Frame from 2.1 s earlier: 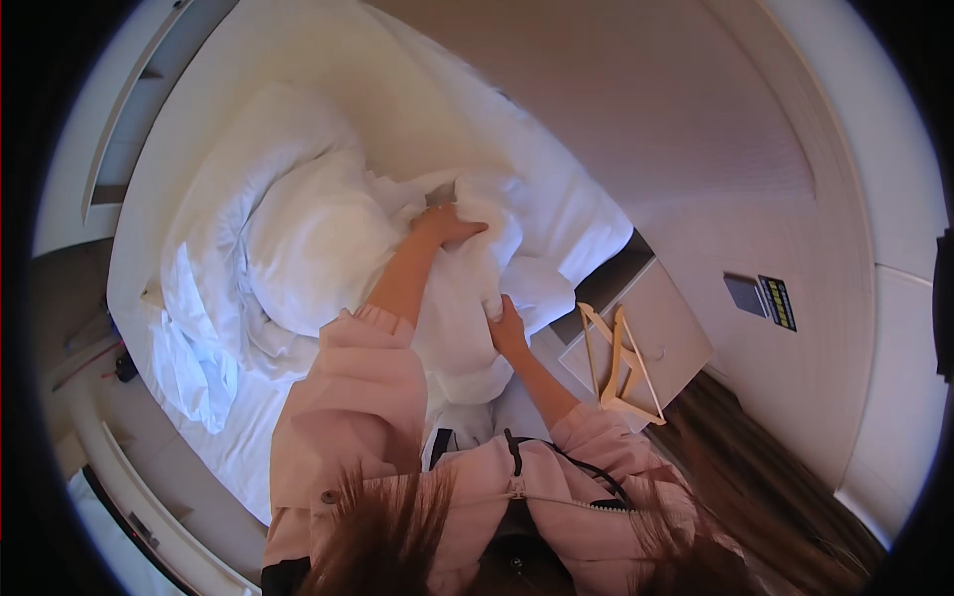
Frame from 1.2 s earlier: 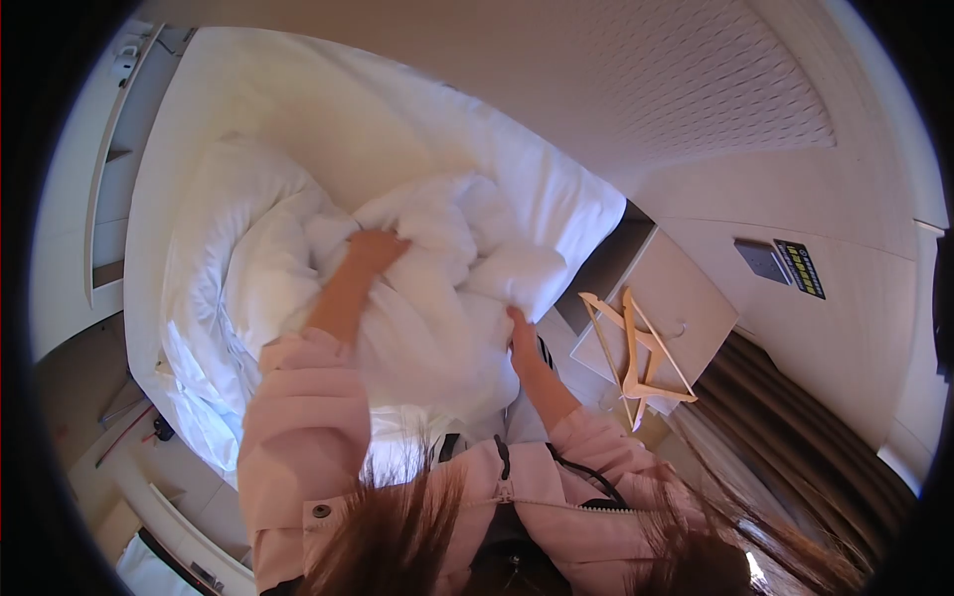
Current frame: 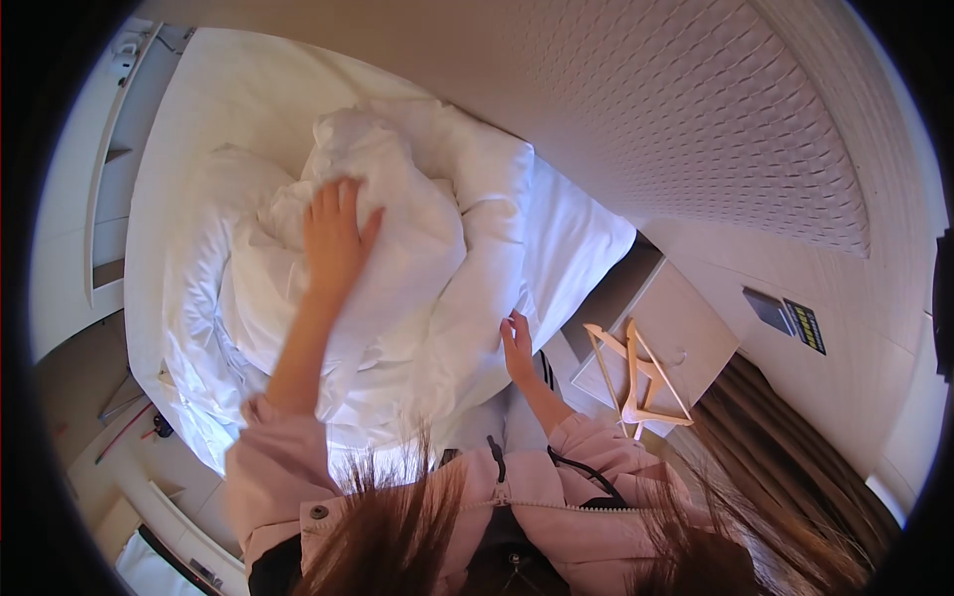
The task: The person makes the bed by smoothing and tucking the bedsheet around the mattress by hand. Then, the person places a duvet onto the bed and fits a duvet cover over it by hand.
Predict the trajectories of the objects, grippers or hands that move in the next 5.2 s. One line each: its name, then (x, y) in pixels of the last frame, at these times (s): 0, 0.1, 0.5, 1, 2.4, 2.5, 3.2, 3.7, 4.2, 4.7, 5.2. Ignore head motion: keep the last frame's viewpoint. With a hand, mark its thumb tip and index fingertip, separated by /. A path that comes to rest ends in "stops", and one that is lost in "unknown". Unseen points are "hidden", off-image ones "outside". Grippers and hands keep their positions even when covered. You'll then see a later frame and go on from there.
white duvet in a white cover: (365, 283) (361, 284) (363, 278) (393, 284) (414, 266) (417, 266) (401, 266) (386, 270) (338, 280) (326, 268) (312, 236)
left hand: (376, 215)/(364, 190) (421, 303)/(416, 287) (478, 320)/(470, 288) (484, 291)/(486, 281) (538, 276)/(515, 236) (554, 250)/(517, 216) (507, 214)/(494, 202) (438, 230)/(432, 210) (377, 239)/(365, 195) (269, 210)/(272, 190) (241, 157)/(256, 119)
right hand: (506, 321)/(510, 311) (509, 323)/(516, 312) (513, 328)/(524, 324) (584, 291)/(571, 280) (631, 263)/(625, 259) (624, 256)/(621, 250) (633, 245)/(638, 247) (540, 256)/(558, 241) (431, 234)/(439, 223) (417, 232)/(435, 218) (431, 231)/(450, 215)

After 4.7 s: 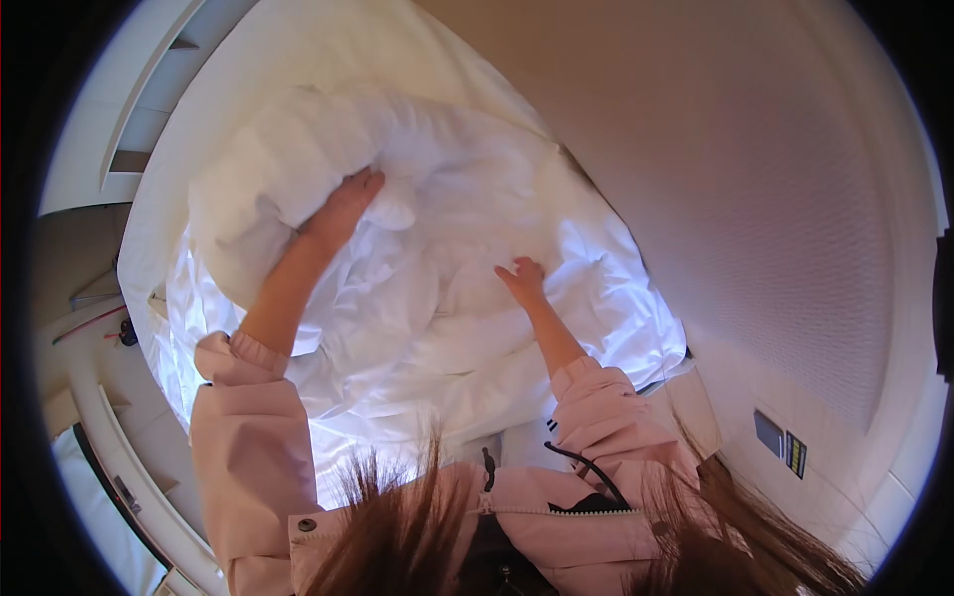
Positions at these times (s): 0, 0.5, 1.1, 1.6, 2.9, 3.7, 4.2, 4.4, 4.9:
white duvet in a white cover: (395, 276) (390, 236) (395, 221) (404, 201) (377, 189) (376, 221) (354, 285) (345, 302) (342, 337)
left hand: (361, 194)/(373, 173) (344, 117)/(380, 85) (444, 144)/(454, 119) (404, 99)/(407, 95) (425, 203)/(406, 186) (388, 256)/(365, 236) (378, 354)/(370, 345) (370, 418)/(352, 411) (360, 421)/(372, 411)
right hand: (492, 270)/(510, 261) (503, 272)/(525, 262) (489, 161)/(492, 136) (501, 151)/(504, 133) (486, 141)/(497, 112) (464, 220)/(466, 195) (450, 341)/(445, 317) (443, 386)/(441, 364) (437, 445)/(429, 430)

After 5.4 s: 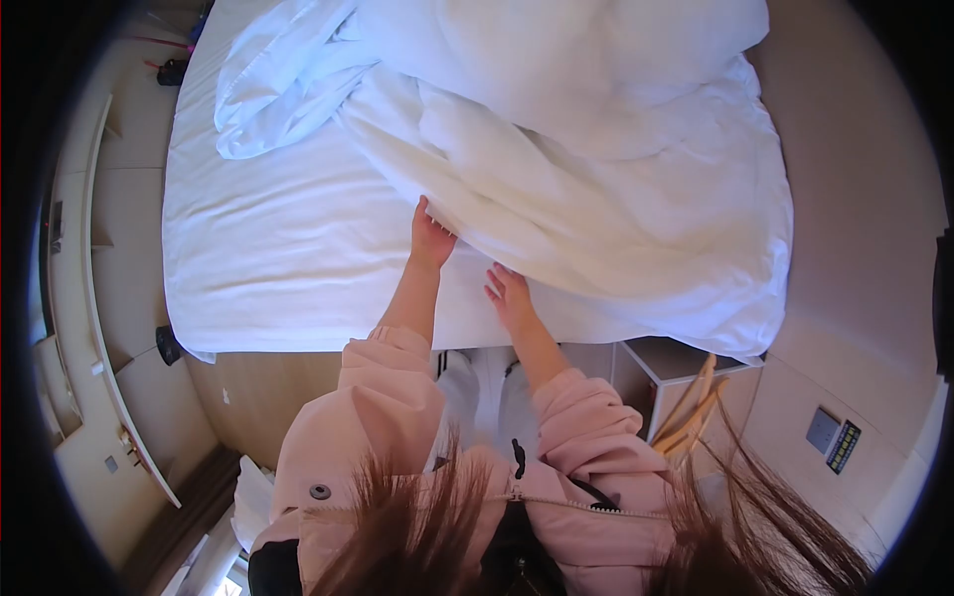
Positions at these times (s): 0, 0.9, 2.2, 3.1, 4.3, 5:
white duvet in a white cover: (537, 119) (495, 114) (467, 153) (412, 165) (405, 185) (342, 193)
left hand: (420, 196)/(443, 195) (385, 152)/(402, 154) (380, 307)/(388, 306) (278, 165)/(291, 165) (277, 312)/(279, 311) (222, 251)/(191, 242)
right hand: (498, 267)/(502, 258) (467, 249)/(466, 238) (407, 327)/(404, 324) (365, 291)/(365, 288) (357, 325)/(362, 318) (325, 328)/(330, 322)

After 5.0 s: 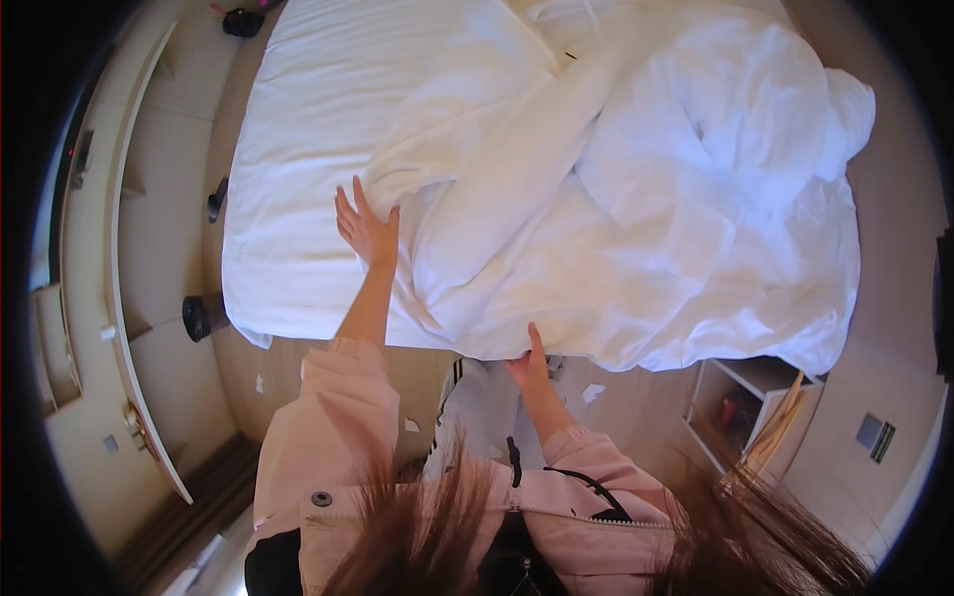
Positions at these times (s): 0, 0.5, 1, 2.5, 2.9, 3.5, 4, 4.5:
white duvet in a white cover: (611, 186) (623, 187) (632, 186) (696, 194) (690, 192) (688, 190) (678, 193) (672, 192)
left hand: (394, 208)/(351, 183) (363, 171)/(346, 170) (337, 248)/(325, 253) (587, 360)/(602, 332) (584, 362)/(601, 332) (584, 360)/(596, 330) (584, 360)/(598, 332) (595, 362)/(604, 334)
right hand: (532, 326)/(524, 320) (517, 309)/(514, 303) (515, 316)/(510, 315) (622, 343)/(614, 345) (622, 348)/(620, 349) (627, 353)/(631, 339) stops

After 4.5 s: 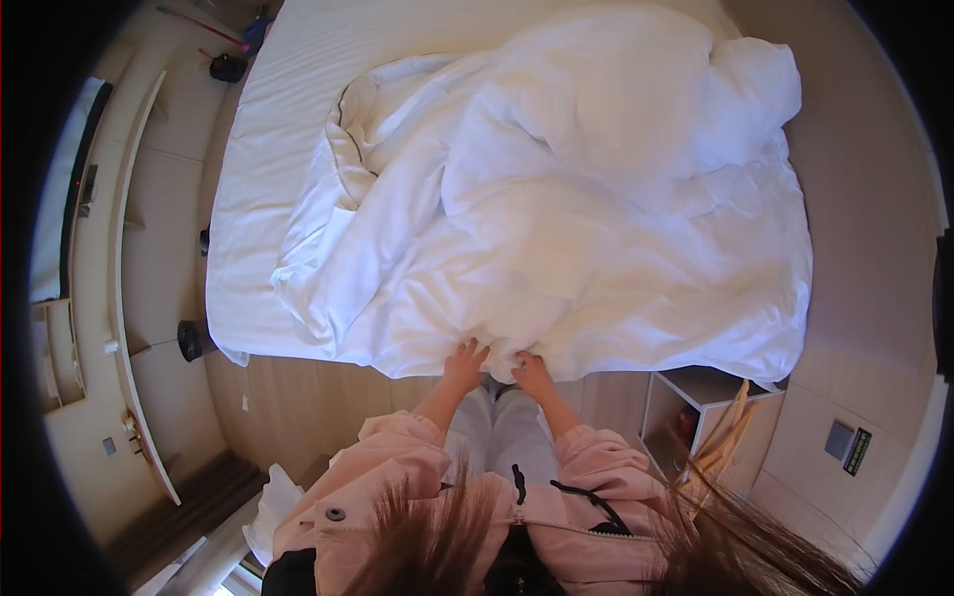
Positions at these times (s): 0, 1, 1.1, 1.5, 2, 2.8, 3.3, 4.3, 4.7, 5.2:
white duvet in a white cover: (552, 209) (464, 219) (464, 225) (433, 237) (388, 241) (408, 247) (365, 248) (288, 267) (315, 265) (319, 256)
left hand: (481, 374)/(488, 348) (299, 284)/(269, 282) (304, 287)/(281, 292) (280, 282)/(295, 281) (239, 275)/(243, 267) (266, 287)/(260, 281) (275, 263)/(258, 235) (201, 236)/(215, 232) (226, 262)/(234, 255) (251, 272)/(260, 278)
right hand: (511, 372)/(518, 354) (437, 359)/(442, 365) (418, 352)/(422, 357) (383, 345)/(391, 340) (373, 340)/(375, 336) (352, 337)/(363, 347) (314, 333)/(329, 342) (277, 331)/(286, 329) (279, 333)/(291, 336) (259, 309)/(271, 309)

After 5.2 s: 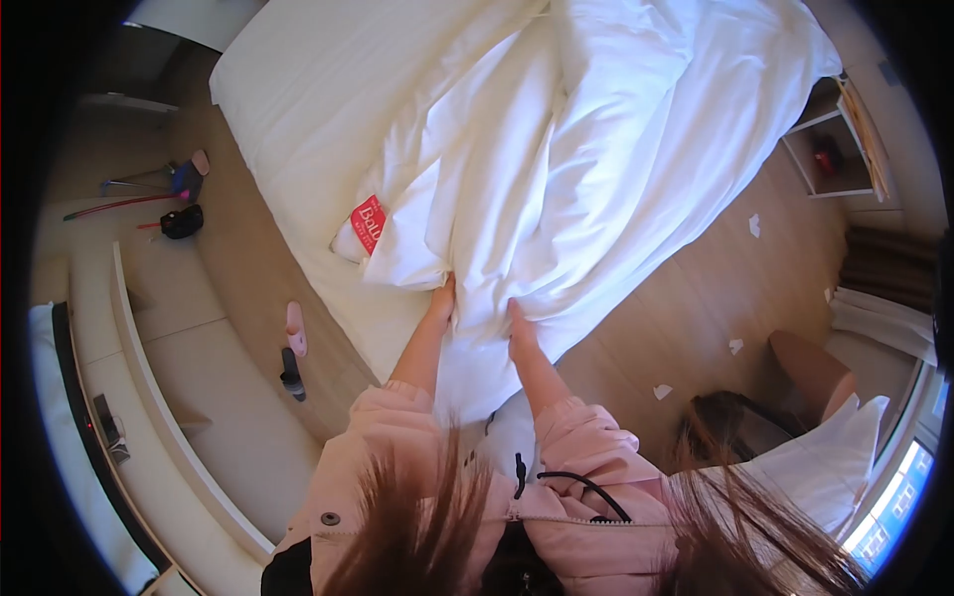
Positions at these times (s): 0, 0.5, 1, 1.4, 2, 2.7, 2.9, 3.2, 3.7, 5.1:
white duvet in a white cover: (559, 156) (556, 178) (543, 178) (516, 185) (476, 209) (462, 197) (459, 197) (447, 207) (402, 203) (446, 223)
left hand: (453, 270)/(460, 281) (453, 268)/(459, 279) (455, 266)/(459, 280) (454, 278)/(456, 286) (375, 259)/(372, 252) (345, 237)/(347, 225) (360, 225)/(373, 217) (377, 190)/(387, 180) (308, 175)/(330, 180) (407, 185)/(427, 200)
right hand: (508, 302)/(514, 301) (513, 295)/(517, 297) (513, 293)/(517, 298) (520, 300)/(533, 309) (425, 340)/(421, 332) (367, 266)/(381, 270) (363, 248)/(380, 251) (345, 256)/(359, 255) (317, 277)/(341, 270) (341, 382)/(358, 363)

